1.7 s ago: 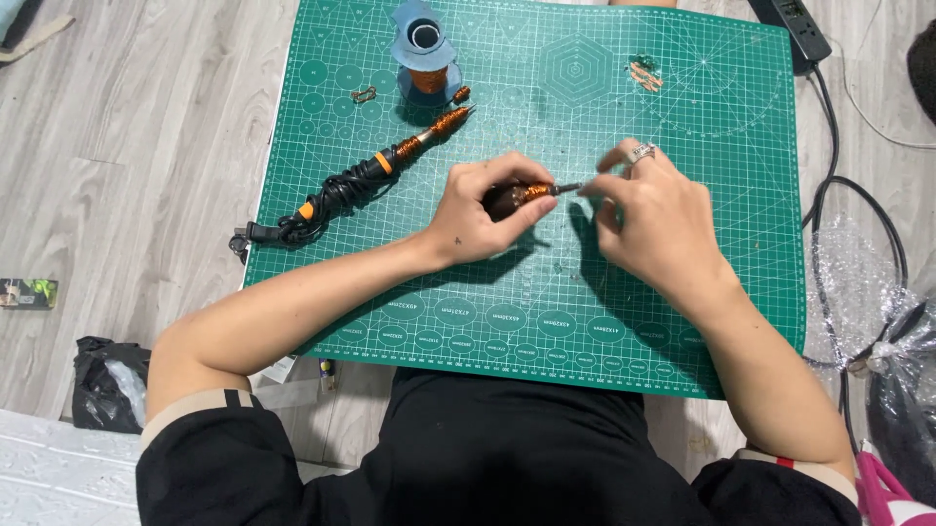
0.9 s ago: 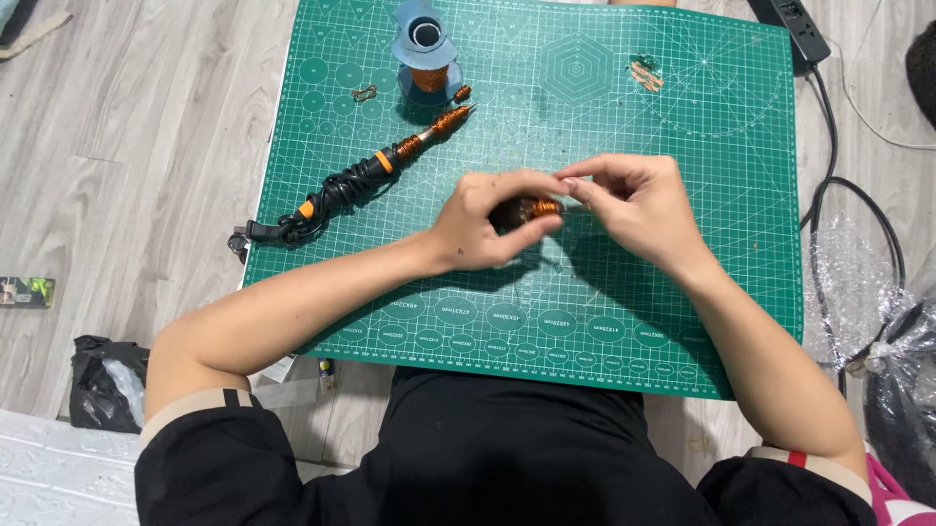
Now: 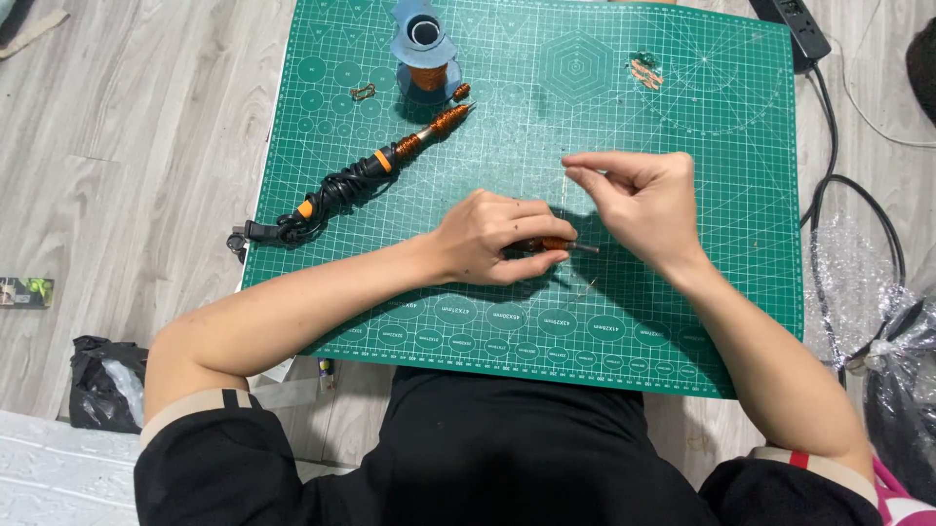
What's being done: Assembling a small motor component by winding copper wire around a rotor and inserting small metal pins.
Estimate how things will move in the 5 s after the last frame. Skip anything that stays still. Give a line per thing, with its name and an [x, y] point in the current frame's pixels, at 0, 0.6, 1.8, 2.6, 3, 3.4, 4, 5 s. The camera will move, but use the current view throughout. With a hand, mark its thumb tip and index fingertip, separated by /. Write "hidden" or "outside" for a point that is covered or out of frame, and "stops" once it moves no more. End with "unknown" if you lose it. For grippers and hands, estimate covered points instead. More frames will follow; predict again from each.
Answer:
brown-handled screwdriver with copper coil: [541, 245] [541, 247] [518, 181] [519, 184] [515, 183] [520, 183] [525, 199] [517, 175]
thin copper wire strand: [565, 193] [564, 193] [594, 182] [583, 169] [611, 293] [642, 273] [556, 212] [562, 427]
left hand: [559, 253]/[573, 241] [560, 257]/[576, 241] [545, 183]/[547, 169] [545, 185]/[549, 164] [541, 182]/[545, 163] [545, 190]/[545, 165] [546, 201]/[549, 185] [544, 182]/[540, 166]
right hand: [577, 175]/[565, 161] [574, 176]/[563, 162] [610, 175]/[597, 105] [607, 166]/[585, 166] [621, 159]/[578, 157] [706, 126]/[678, 108] [564, 206]/[548, 199] [630, 161]/[607, 151]

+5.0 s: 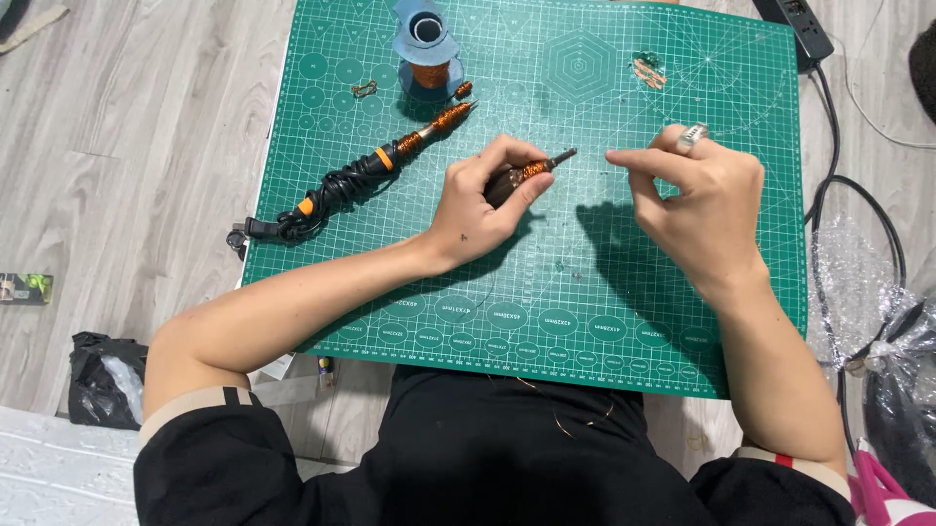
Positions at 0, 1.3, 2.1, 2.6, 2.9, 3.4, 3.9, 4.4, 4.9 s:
brown-handled screwdriver with copper coil: [522, 174] [499, 148] [527, 185] [524, 166] [531, 186] [537, 188] [542, 216] [543, 219] [535, 222]
thin copper wire strand: [565, 428] [521, 426] [487, 445] [496, 427] [490, 424] [516, 401] [515, 396] [557, 408] [558, 406]
left hand: [549, 182]/[546, 166] [523, 142]/[521, 136] [552, 190]/[547, 174] [547, 167]/[543, 157] [552, 183]/[552, 176] [551, 200]/[550, 178] [557, 224]/[555, 202] [557, 228]/[566, 202] [556, 234]/[556, 206]
right hand: [636, 162]/[613, 151] [585, 168]/[583, 199] [572, 214]/[553, 187] [588, 195]/[556, 188] [580, 207]/[558, 210] [578, 204]/[568, 204] [577, 189]/[567, 187] [586, 183]/[576, 182] [590, 175]/[578, 174]

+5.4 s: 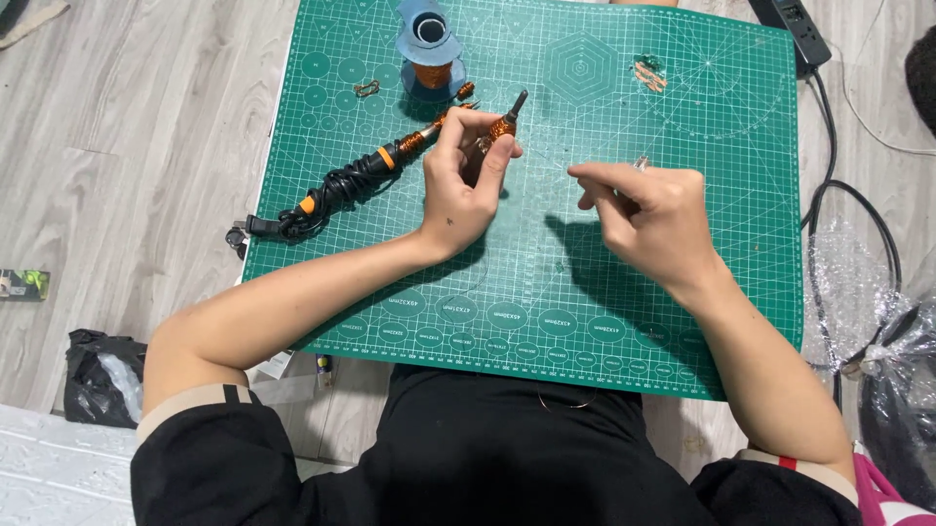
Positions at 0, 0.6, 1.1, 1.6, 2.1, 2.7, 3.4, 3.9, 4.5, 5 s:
brown-handled screwdriver with copper coil: [497, 133] [535, 190] [549, 231] [536, 192] [537, 185] [544, 213] [532, 182] [543, 213] [533, 180] [544, 214]
thin copper wire strand: [553, 405] [545, 402] [550, 407] [551, 406] [577, 395] [587, 386] [590, 391] [590, 389] [563, 200] [568, 192]
left hand: [506, 135]/[505, 121] [552, 193]/[556, 180] [561, 243]/[559, 223] [556, 201]/[549, 171] [551, 191]/[555, 175] [560, 225]/[557, 198] [550, 186]/[553, 173] [559, 222]/[553, 199] [551, 186]/[547, 169] [550, 221]/[559, 194]
right hand: [594, 176]/[572, 177] [584, 203]/[557, 204] [602, 194]/[579, 196] [584, 195]/[570, 194] [575, 177]/[567, 191] [584, 170]/[584, 173] [576, 176]/[573, 188] [577, 174]/[573, 179] [565, 191]/[558, 191] [579, 170]/[584, 181]

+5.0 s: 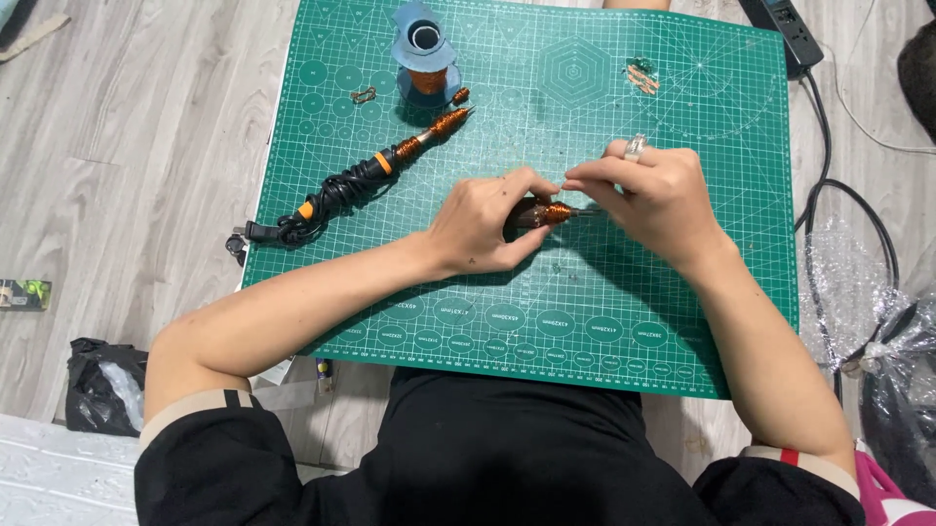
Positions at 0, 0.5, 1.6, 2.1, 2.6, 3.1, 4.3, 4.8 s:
brown-handled screwdriver with copper coil: [540, 215] [531, 178] [538, 207] [534, 190] [539, 210] [541, 216] [534, 205] [532, 200]
left hand: [545, 222]/[554, 195] [550, 190]/[550, 158] [554, 213]/[560, 187] [549, 196]/[552, 173] [545, 222]/[556, 186] [549, 225]/[564, 197] [550, 216]/[555, 188] [543, 208]/[549, 184]
right hand: [574, 170]/[579, 181] [563, 183]/[563, 195] [574, 186]/[567, 187] [566, 191]/[568, 199] [570, 179]/[575, 189] [577, 185]/[575, 187] [569, 193]/[572, 198] [564, 190]/[572, 204]

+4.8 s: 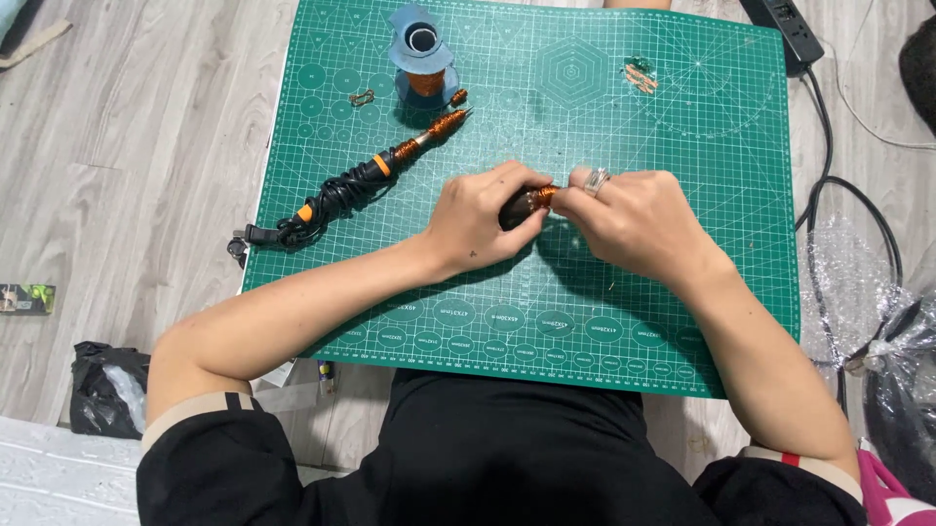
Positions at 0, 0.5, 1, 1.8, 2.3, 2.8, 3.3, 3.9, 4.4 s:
brown-handled screwdriver with copper coil: [529, 200] [536, 221] [525, 196] [542, 195] [555, 214] [551, 212] [532, 167] [526, 176] [530, 183]
thin copper wire strand: [556, 206] [558, 199] [558, 203] [571, 189] [570, 191] [573, 187] hidden hidden hidden
left hand: [540, 209]/[545, 185] [551, 229]/[551, 207] [546, 206]/[542, 181] [531, 200]/[551, 183] [542, 218]/[562, 200] [552, 217]/[566, 201] [540, 190]/[543, 148] [526, 196]/[537, 157] [535, 198]/[544, 164]
right hand: [561, 190]/[569, 205] [566, 177]/[584, 199] [561, 194]/[567, 203] [574, 188]/[560, 193] [581, 179]/[567, 187] [587, 178]/[573, 177] [574, 433]/[486, 389] outside/[580, 510] [633, 160]/[596, 113]

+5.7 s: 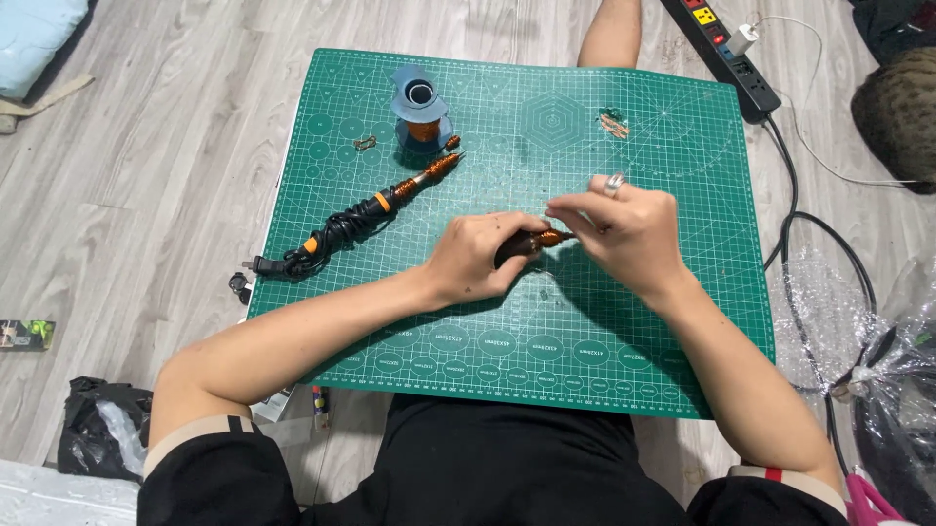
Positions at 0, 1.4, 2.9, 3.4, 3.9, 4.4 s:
thin copper wire strand: [548, 216] [559, 212] [553, 209] [559, 208] [593, 200] [589, 206]
right hand: [556, 202]/[562, 209] [562, 200]/[562, 201] [567, 190]/[565, 206] [569, 191]/[564, 193] [607, 189]/[593, 175] [606, 171]/[592, 168]

